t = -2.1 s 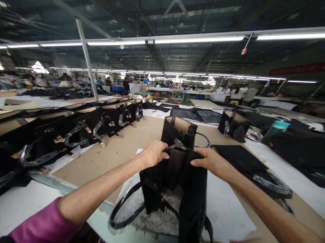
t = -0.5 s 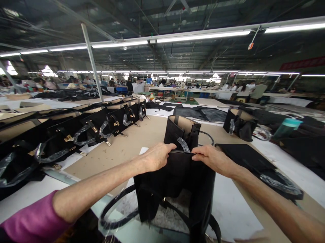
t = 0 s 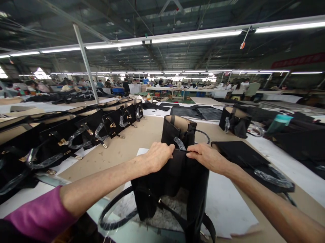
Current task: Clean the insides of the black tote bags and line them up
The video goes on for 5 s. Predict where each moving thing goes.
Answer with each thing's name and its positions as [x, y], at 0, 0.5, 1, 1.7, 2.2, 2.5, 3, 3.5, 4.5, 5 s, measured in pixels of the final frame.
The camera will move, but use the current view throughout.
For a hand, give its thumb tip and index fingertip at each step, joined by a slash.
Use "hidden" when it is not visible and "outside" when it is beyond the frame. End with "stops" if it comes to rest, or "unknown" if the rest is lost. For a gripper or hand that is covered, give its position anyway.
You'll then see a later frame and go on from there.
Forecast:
black tote bag with plastic-wrapped handles: [172, 189] [173, 189] [173, 190] [172, 190] [185, 196] [188, 197] [184, 199] [184, 200] [216, 197] [200, 177]
left hand: [173, 157]/[170, 154] [173, 154]/[171, 158] [175, 153]/[171, 158] [176, 154]/[173, 159] [172, 166]/[167, 166] [165, 164]/[161, 173] [163, 162]/[159, 171] [151, 168]/[153, 178] [123, 154]/[127, 144] [165, 176]/[161, 152]
right hand: [188, 154]/[196, 160] [184, 154]/[188, 158] [182, 153]/[185, 159] [177, 153]/[180, 158] [193, 153]/[200, 160] [194, 154]/[202, 163] [172, 155]/[179, 161] [171, 157]/[177, 164] [207, 152]/[206, 154] unknown

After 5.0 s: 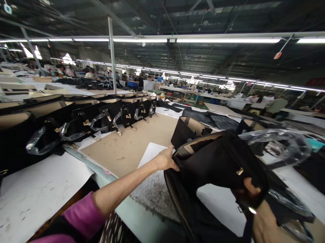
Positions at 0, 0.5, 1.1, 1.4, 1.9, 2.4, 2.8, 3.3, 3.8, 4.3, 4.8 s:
black tote bag with plastic-wrapped handles: [216, 179] [187, 184] [191, 188] [189, 183] [186, 181] [185, 176] [186, 174] [185, 174] [184, 175] [184, 177] [186, 180]
left hand: [181, 171]/[177, 149] [167, 152]/[176, 145] [186, 158]/[181, 151] [182, 150]/[179, 151] [178, 150]/[190, 141] [183, 151]/[185, 151] [184, 148]/[183, 153] [187, 150]/[185, 155] [186, 151]/[185, 155] [183, 150]/[181, 153] [186, 152]/[182, 146]

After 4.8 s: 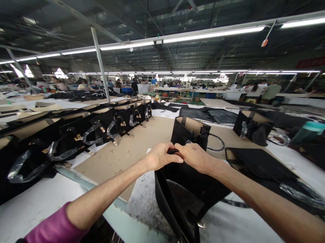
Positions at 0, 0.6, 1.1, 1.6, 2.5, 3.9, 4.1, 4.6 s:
black tote bag with plastic-wrapped handles: [187, 192] [221, 224] [219, 231] [217, 231] [210, 233] [211, 228] [209, 229] [203, 219]
left hand: [183, 160]/[179, 153] outside/[198, 198] [165, 195]/[163, 187] [165, 187]/[165, 190] [167, 189]/[164, 200] [174, 185]/[171, 183] [177, 184]/[173, 186] [193, 167]/[190, 170]
right hand: [177, 154]/[178, 153] [219, 164]/[225, 170] [231, 180]/[234, 182] unknown

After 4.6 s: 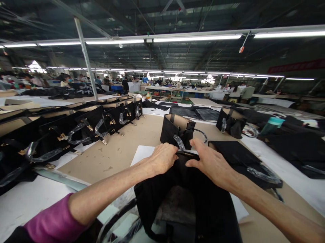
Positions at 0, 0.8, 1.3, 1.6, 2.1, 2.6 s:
black tote bag with plastic-wrapped handles: [183, 197] [189, 193] [187, 193] [183, 191] [180, 189] [178, 189]
left hand: [176, 157]/[174, 159] [186, 157]/[186, 157] [188, 155]/[185, 157] [187, 154]/[186, 156] [166, 160]/[164, 165] [151, 163]/[147, 169]
right hand: [191, 162]/[190, 151] [203, 158]/[204, 161] [195, 156]/[199, 159] [191, 154]/[194, 159] [181, 152]/[185, 154] [170, 151]/[178, 157]

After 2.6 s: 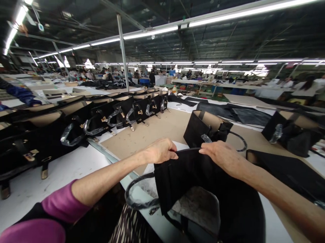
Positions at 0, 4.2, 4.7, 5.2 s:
black tote bag with tan lining: [207, 130] [228, 153] [248, 205] [230, 187]
left hand: [178, 158]/[173, 162] [202, 144]/[193, 148] [206, 197]/[202, 199] [197, 213]/[187, 215]

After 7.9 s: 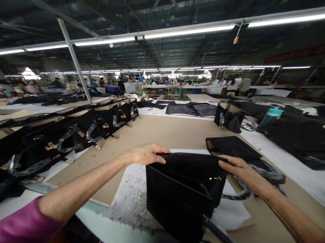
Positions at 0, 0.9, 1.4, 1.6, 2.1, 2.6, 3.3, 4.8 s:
black tote bag with tan lining: [184, 190] [182, 187] [182, 188] [182, 190] [181, 193] [180, 194] [179, 201] [185, 181]
left hand: [167, 163]/[173, 161] [168, 161]/[174, 161] [168, 162]/[173, 162] [167, 162]/[172, 162] [166, 162]/[171, 162] [166, 159]/[168, 164] [163, 167]/[164, 163] [158, 166]/[163, 164]
right hand: [220, 163]/[211, 163] [216, 160]/[213, 159] [211, 157]/[211, 159] [202, 156]/[206, 161] [185, 154]/[187, 159] [178, 159]/[179, 159] [164, 160]/[163, 163] unknown

